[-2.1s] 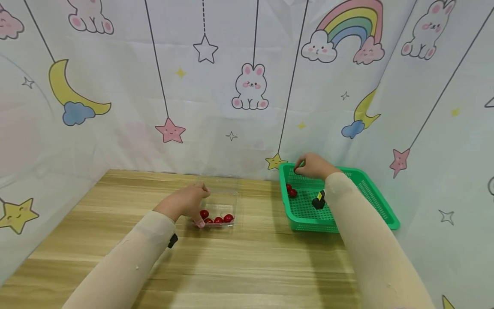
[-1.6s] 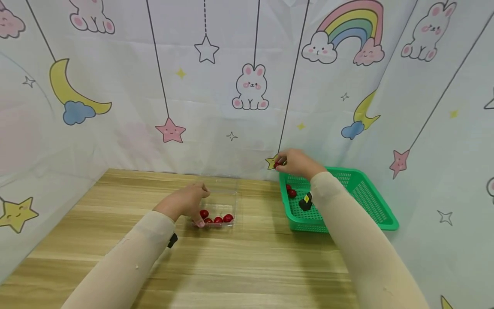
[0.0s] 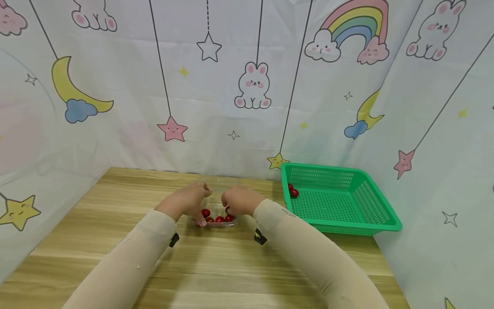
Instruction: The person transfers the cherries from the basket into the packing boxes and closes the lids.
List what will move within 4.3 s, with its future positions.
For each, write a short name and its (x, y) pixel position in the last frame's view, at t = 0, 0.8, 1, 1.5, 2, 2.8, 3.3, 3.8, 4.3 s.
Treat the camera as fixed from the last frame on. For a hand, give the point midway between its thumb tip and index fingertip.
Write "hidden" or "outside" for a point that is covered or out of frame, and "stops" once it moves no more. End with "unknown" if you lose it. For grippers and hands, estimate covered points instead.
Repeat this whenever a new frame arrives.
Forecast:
red cherry: (294, 193) (294, 193) (294, 193) (294, 193) (294, 193) (295, 194) (300, 191) (304, 175) (279, 170)
right hand: (224, 208) (252, 179) (267, 170) (288, 173) (286, 187) (286, 195) (291, 190) (297, 173) (273, 170)

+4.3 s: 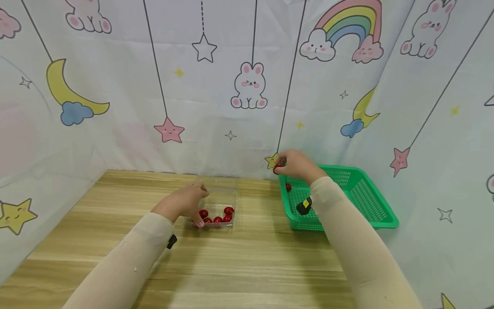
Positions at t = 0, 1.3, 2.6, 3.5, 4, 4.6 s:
red cherry: (276, 170) (220, 210) stops
right hand: (270, 170) (216, 210) (273, 169) (280, 184) (282, 189) (284, 184)

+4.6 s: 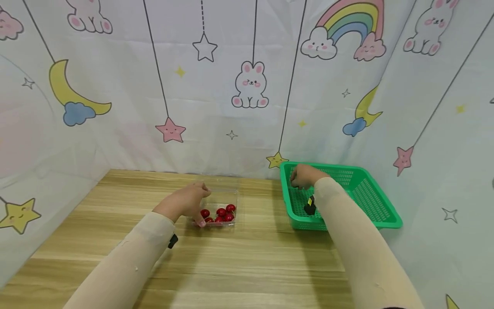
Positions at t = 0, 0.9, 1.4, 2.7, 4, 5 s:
red cherry: (295, 185) (241, 182) (213, 205) (217, 210) stops
left hand: (207, 208) (206, 207) (206, 208) (207, 204) (193, 193) (194, 174)
right hand: (285, 183) (236, 185) (211, 205) (234, 186) (234, 192) (239, 189)

